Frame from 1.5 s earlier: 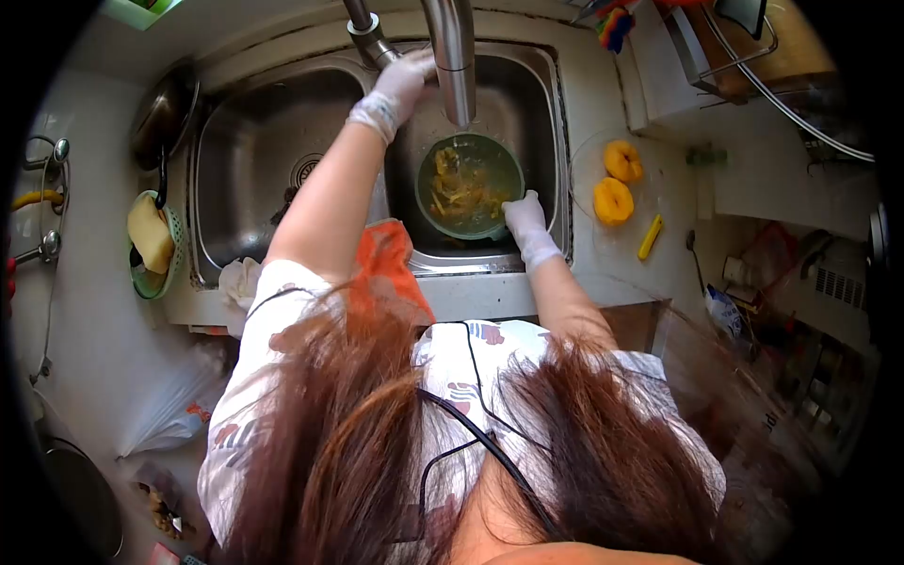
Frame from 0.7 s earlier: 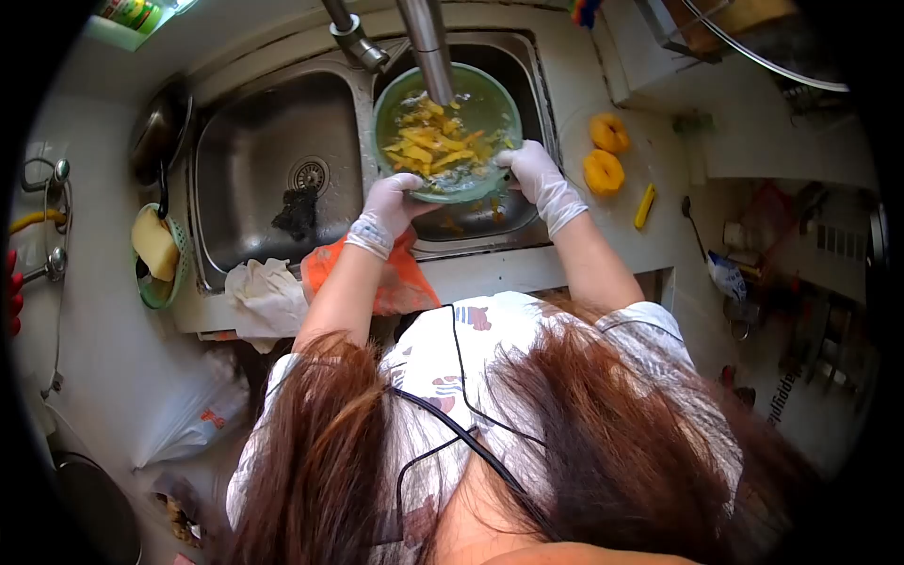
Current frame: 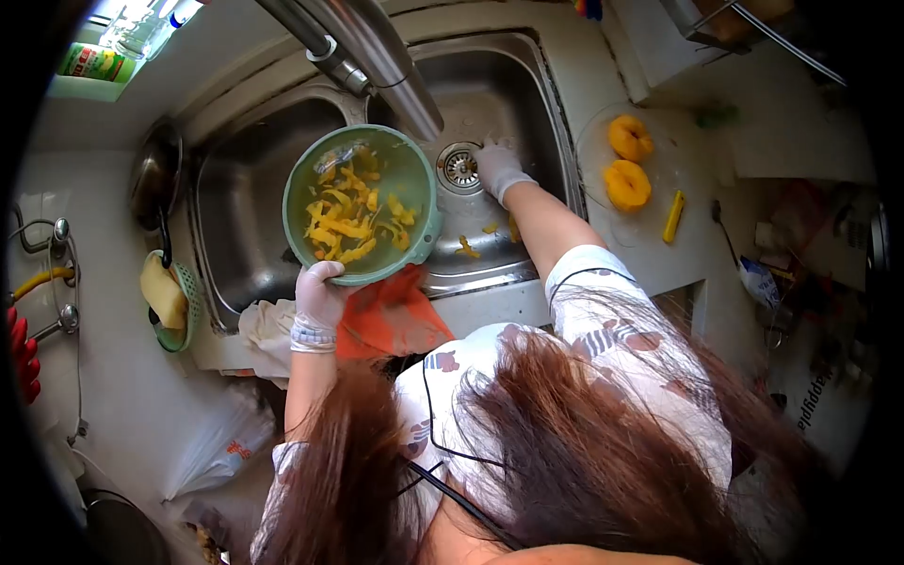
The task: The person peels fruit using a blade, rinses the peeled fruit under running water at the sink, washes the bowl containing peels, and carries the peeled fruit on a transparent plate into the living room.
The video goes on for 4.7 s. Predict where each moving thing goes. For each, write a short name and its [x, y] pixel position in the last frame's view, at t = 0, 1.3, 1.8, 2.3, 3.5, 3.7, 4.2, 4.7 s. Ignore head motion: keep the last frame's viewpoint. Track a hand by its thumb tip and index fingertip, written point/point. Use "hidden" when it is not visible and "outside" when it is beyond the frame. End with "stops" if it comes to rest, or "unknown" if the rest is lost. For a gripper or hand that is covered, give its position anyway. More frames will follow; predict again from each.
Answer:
green plastic bowl: [360, 203] [364, 183] [367, 182] [375, 186] [381, 187] [383, 190] [391, 191] [390, 193]
bunch of yellow fruit peels: [353, 215] [364, 194] [366, 192] [376, 193] [384, 197] [386, 199] [396, 197] [394, 198]
few yellow peel scraps: [480, 240] [458, 206] hidden hidden hidden hidden hidden hidden
left hand: [336, 268]/[342, 233] [341, 241]/[353, 216] [344, 241]/[355, 217] [346, 241]/[359, 217] stops
right hand: [485, 161]/[480, 154] [466, 203]/[466, 194] [456, 116]/[455, 110] [471, 121]/[449, 122] [478, 127]/[464, 126] [482, 129]/[471, 129] [483, 144]/[474, 146] [478, 144]/[466, 148]

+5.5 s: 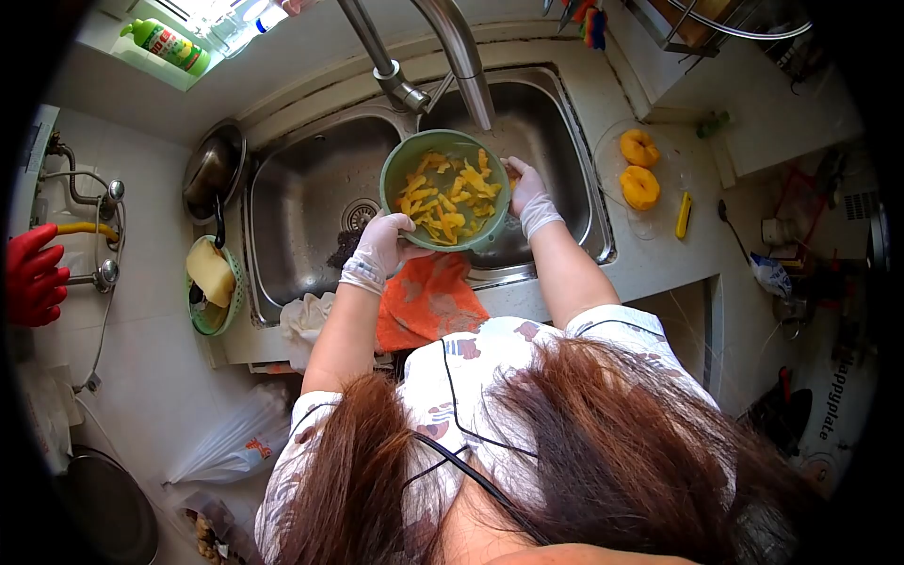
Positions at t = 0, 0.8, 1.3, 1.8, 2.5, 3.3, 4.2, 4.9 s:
green plastic bowl: [445, 191] [449, 190] [452, 190] [454, 191] [457, 188] [461, 185] [451, 189] [462, 178]
bunch of yellow fruit peels: [448, 196] [455, 194] [460, 195] [468, 194] [477, 191] [472, 176] [455, 192] [442, 190]
left hand: [410, 224]/[418, 213] [413, 223]/[418, 208] [417, 222]/[421, 207] [421, 220]/[422, 207] [426, 214]/[423, 201] [432, 210]/[434, 204] [419, 199]/[422, 196] [464, 156]/[425, 142]
right hand: [512, 158]/[503, 160] [516, 160]/[506, 159] [518, 161]/[506, 160] [519, 166]/[505, 164] [518, 164]/[506, 164] [453, 203]/[453, 176] [432, 214]/[439, 179] [413, 208]/[429, 171]

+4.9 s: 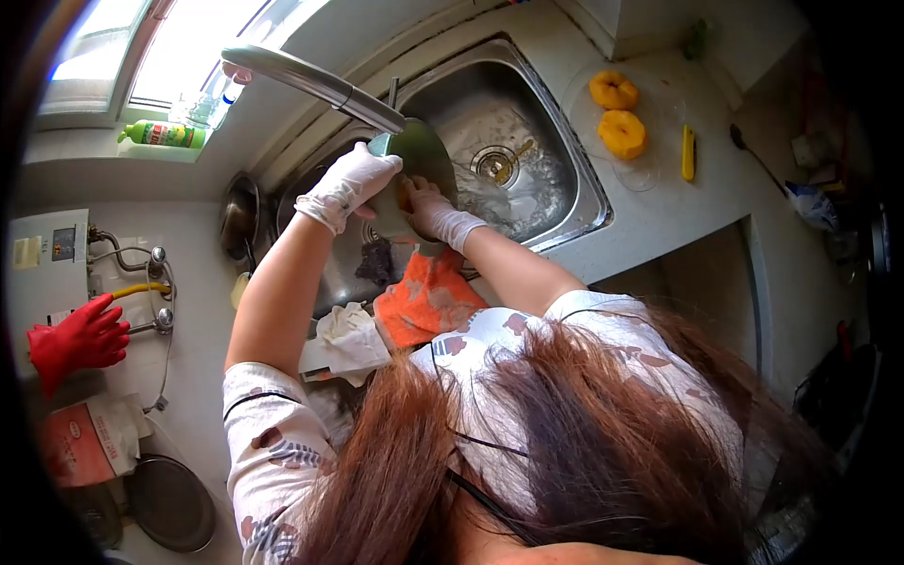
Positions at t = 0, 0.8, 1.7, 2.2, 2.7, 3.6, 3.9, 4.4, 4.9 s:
green plastic bowl: [410, 181] [432, 182] [380, 205] [361, 227] [364, 225] [375, 221] [373, 219] [383, 226] [361, 234]
bunch of yellow fruit peels: [408, 194] hidden [402, 195] [383, 205] [386, 201] [397, 202] [391, 205] [382, 218] [378, 237]
round metal sink strainer: [494, 167] [494, 167] [494, 167] [494, 167] [494, 167] [488, 168] [450, 149] [403, 230] [376, 218]
left hand: [397, 162]/[372, 157] [438, 162]/[399, 138] [346, 240]/[363, 230] [339, 267]/[353, 256] [339, 264]/[355, 254] [347, 254]/[355, 242] [347, 246]/[354, 238] [364, 258]/[360, 241] [341, 261]/[344, 251]
right hand: [394, 215]/[406, 176] [411, 230]/[404, 188] [405, 192]/[375, 191] [499, 165]/[493, 170] [474, 151]/[469, 139] [494, 162]/[497, 162] [454, 149]/[455, 139] [403, 219]/[400, 212] [375, 200]/[379, 199]

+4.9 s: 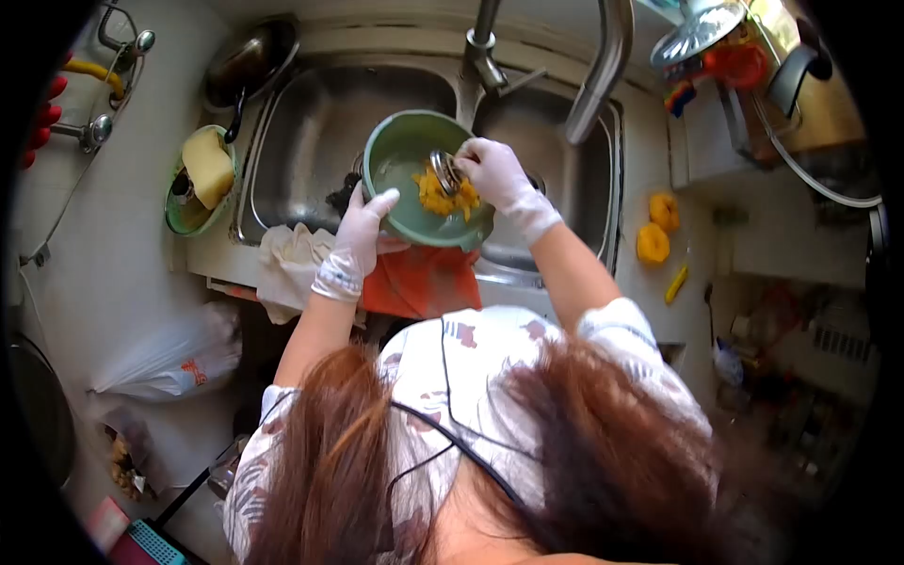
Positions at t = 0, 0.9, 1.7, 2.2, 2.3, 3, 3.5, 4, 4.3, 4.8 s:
green plastic bowl: [428, 179] [407, 181] [420, 175] [429, 177] [435, 174] [579, 182] [619, 205] [462, 269] [284, 348] [213, 389]
bunch of yellow fruit peels: [445, 195] [435, 184] [448, 180] [456, 183] [459, 182] hidden hidden [482, 283] [293, 346] [232, 387]
round metal sink strainer: [445, 172] [520, 188] stops
left hand: [393, 194]/[385, 180] [363, 197]/[369, 194] [378, 185]/[374, 176] [389, 187]/[382, 178] [398, 179]/[383, 168] [572, 212]/[555, 136] [614, 237]/[603, 162] [410, 298]/[415, 283] [270, 397]/[240, 354] [219, 414]/[180, 406]
right hand: [462, 157]/[463, 158] [544, 197]/[543, 192] [525, 181]/[525, 178] [524, 171]/[525, 168] [519, 155]/[524, 150] [512, 172]/[505, 147] [513, 206]/[523, 175] [475, 269]/[464, 230] [306, 346]/[273, 325] [243, 377]/[233, 367]

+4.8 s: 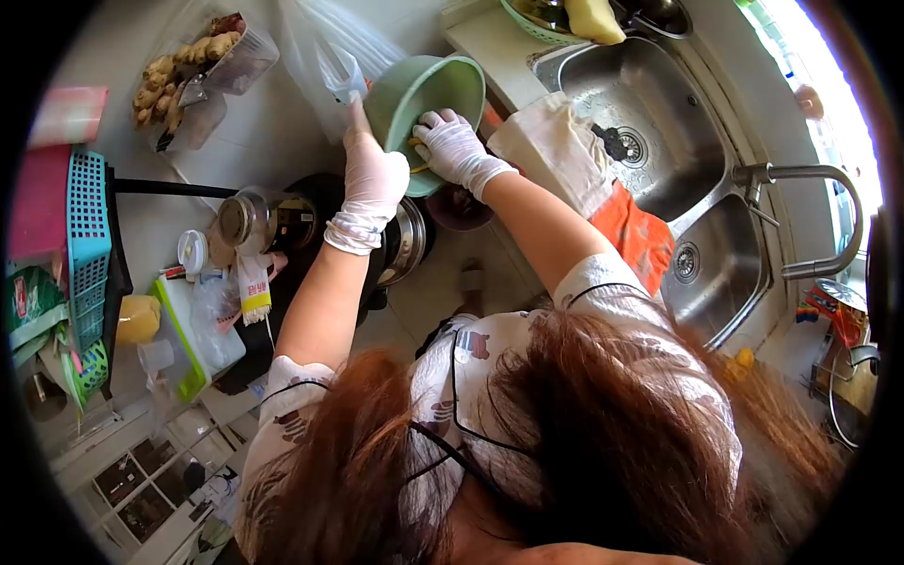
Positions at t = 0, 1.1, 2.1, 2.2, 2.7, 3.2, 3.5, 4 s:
green plastic bowl: [424, 123] [424, 154] [408, 142] [408, 143] [407, 126] [411, 126] [408, 125] [405, 109]
bunch of yellow fruit peels: [418, 144] [395, 182] [435, 158] [411, 187] [391, 170] hidden hidden hidden
left hand: [389, 147]/[354, 94] [399, 208]/[400, 190] [360, 161]/[359, 154] [360, 162]/[351, 155] [380, 160]/[334, 127] [384, 168]/[358, 128] [379, 164]/[351, 128] [388, 174]/[346, 135]
right hand: [421, 150]/[418, 133] [398, 189]/[398, 182] [400, 195]/[390, 195] [411, 146]/[406, 139] [383, 178]/[378, 168] [420, 169]/[409, 161] [456, 185]/[439, 170] [524, 159]/[517, 148]

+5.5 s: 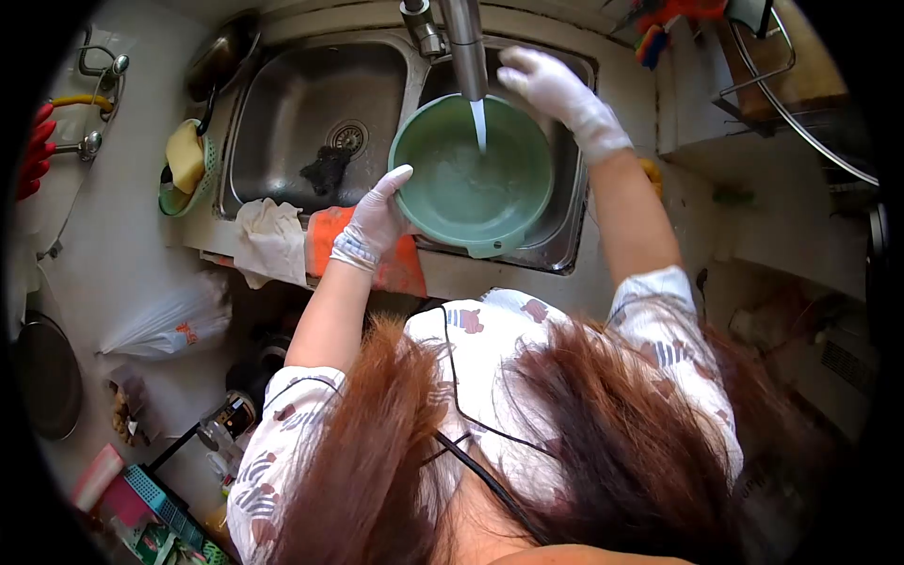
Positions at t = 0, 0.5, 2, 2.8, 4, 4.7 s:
green plastic bowl: [470, 174] [506, 174] [472, 135] [496, 144] [410, 133] [239, 157]
metal faucet lever: [494, 45] [451, 50] stops
left hand: [406, 168]/[428, 164] [455, 164]/[466, 178] [439, 113]/[455, 125] [452, 198]/[420, 118] [348, 160]/[324, 108] [175, 204]/[180, 198]
right hand: [501, 74]/[502, 52] [571, 162]/[560, 154] [509, 138]/[513, 142] [530, 180]/[529, 169] [489, 148]/[485, 92] [264, 158]/[274, 159]

